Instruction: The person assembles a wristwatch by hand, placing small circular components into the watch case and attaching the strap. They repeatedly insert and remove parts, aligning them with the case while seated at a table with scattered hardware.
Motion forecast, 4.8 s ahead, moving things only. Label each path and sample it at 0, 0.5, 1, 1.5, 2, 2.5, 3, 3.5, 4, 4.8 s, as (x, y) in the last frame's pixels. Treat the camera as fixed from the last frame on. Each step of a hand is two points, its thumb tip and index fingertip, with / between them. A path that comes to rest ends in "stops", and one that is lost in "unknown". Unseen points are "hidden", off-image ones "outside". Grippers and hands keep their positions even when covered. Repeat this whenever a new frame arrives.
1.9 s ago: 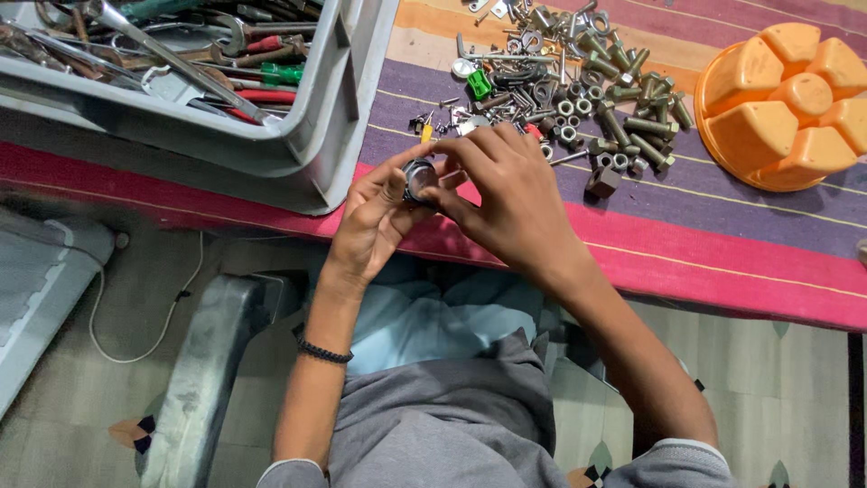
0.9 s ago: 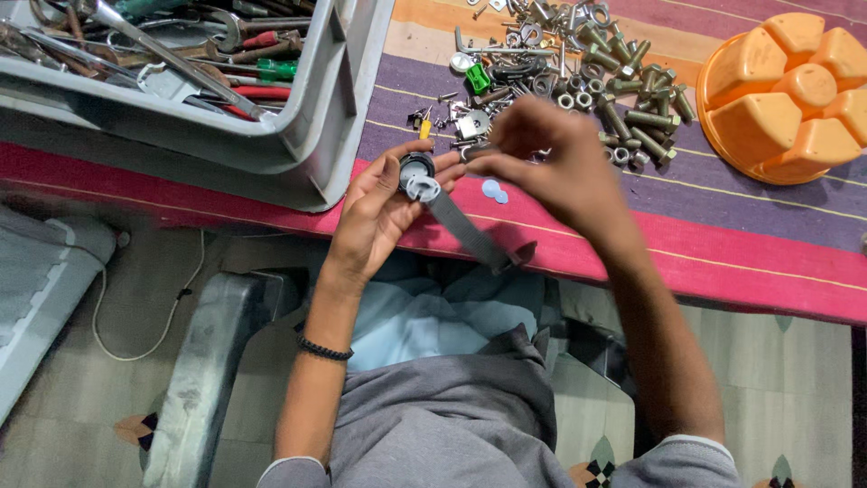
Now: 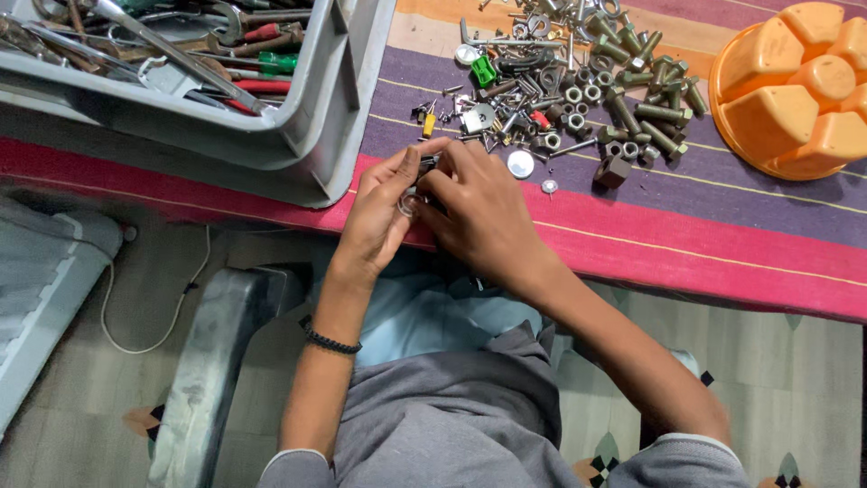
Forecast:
black wristwatch case with strap: (427, 164) (428, 168) (433, 166) (456, 217) (459, 259) (460, 253) (464, 253) (456, 253) (466, 245) (430, 242)
white plastic spacer ring: (408, 205) (480, 169) (491, 212) stops
dark round watch dial: hidden (428, 167) (431, 167) (456, 217) (459, 259) (459, 253) (462, 255) (461, 258) (465, 246) (459, 172)
small metal watch movement: (549, 186) (549, 186) (549, 186) (550, 182) (536, 209) (504, 227) (506, 225) (503, 224) (517, 208) (543, 191)
left hand: (408, 150)/(445, 144) (406, 145)/(433, 122) (419, 156)/(435, 127) (454, 199)/(471, 188) (444, 247)/(472, 235) (444, 238)/(467, 227) (450, 246)/(468, 225) (455, 252)/(462, 236) (463, 243)/(461, 223) (427, 154)/(458, 130)
right hand: (415, 208)/(431, 188) (491, 172)/(503, 164) (568, 154)/(570, 144) (551, 197)/(555, 178) (540, 211)/(540, 194) (512, 237)/(509, 221) (511, 233)/(513, 221) (505, 234)/(507, 223) (523, 216)/(532, 209) (540, 199)/(557, 192)

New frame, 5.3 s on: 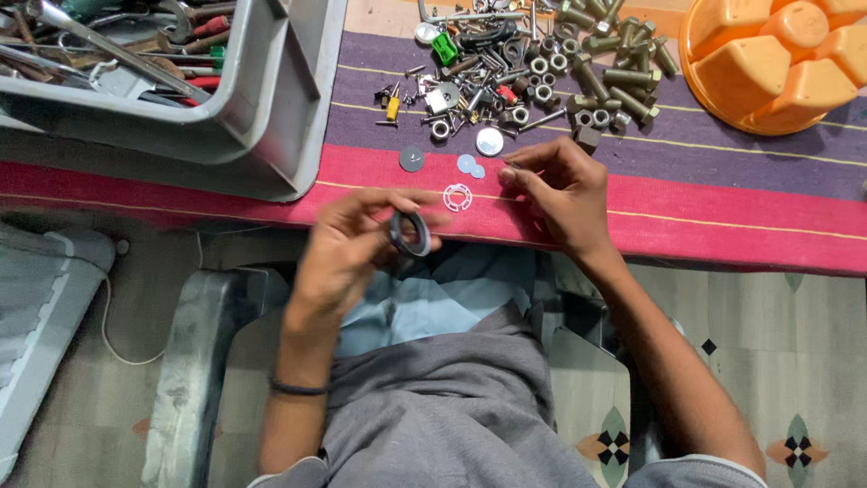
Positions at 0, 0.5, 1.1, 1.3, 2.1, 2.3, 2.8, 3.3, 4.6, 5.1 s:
black wristwatch case with strap: (409, 232) (418, 231) (432, 237) (430, 242) (447, 243) (446, 240) (455, 235) (467, 241) stops
small metal watch movement: (511, 167) (511, 162) (509, 161) (508, 162) (486, 191) (484, 197) (463, 237) (461, 241) (465, 240) (467, 237)
left hand: (395, 219)/(409, 201) (390, 222)/(430, 195) (397, 215)/(437, 219) (403, 217)/(450, 207) (455, 266)/(445, 215) (445, 248)/(442, 222) (448, 244)/(447, 216) (442, 252)/(454, 238) (452, 254)/(457, 237) (451, 252)/(457, 235)
right hand: (515, 171)/(521, 165) (515, 172)/(516, 153) (512, 166)/(517, 149) (512, 168)/(520, 140) (500, 202)/(497, 177) (493, 210)/(491, 195) (468, 243)/(474, 237) (465, 247)/(482, 243) (476, 238)/(479, 241) (477, 233)/(478, 240)

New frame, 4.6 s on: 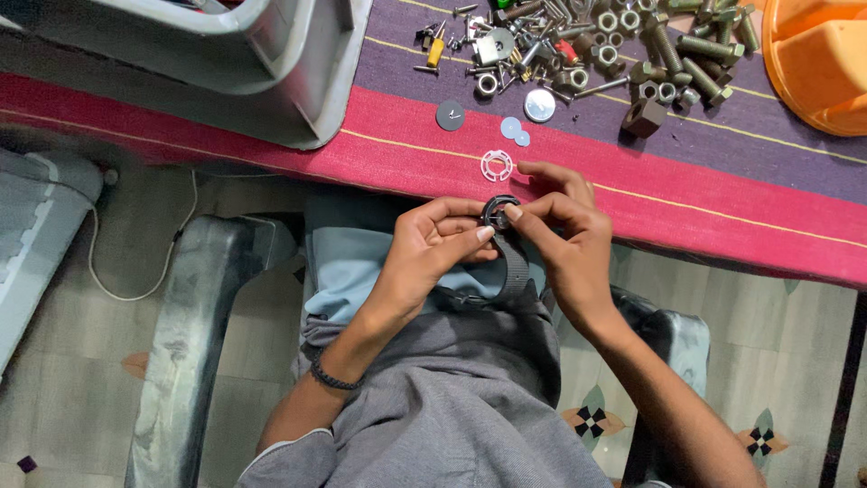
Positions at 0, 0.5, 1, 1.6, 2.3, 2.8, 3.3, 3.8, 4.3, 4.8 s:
black wristwatch case with strap: (501, 216) (501, 212) (500, 209) (501, 203) (503, 201) (504, 198) (499, 199) stops
left hand: (482, 231)/(488, 212) (482, 229)/(488, 210) (486, 231)/(490, 209) (481, 223)/(489, 196) (488, 222)/(492, 191) (485, 218)/(489, 186) (479, 218)/(487, 192) (479, 223)/(485, 197) (484, 226)/(487, 207) (482, 224)/(482, 209)
right hand: (513, 217)/(515, 221) (515, 212)/(514, 220) (507, 214)/(503, 216) (506, 217)/(501, 208) (508, 210)/(502, 205) (508, 211)/(498, 204) (503, 215)/(502, 201) (506, 208)/(505, 199) (508, 207)/(509, 198) (501, 217)/(500, 204)

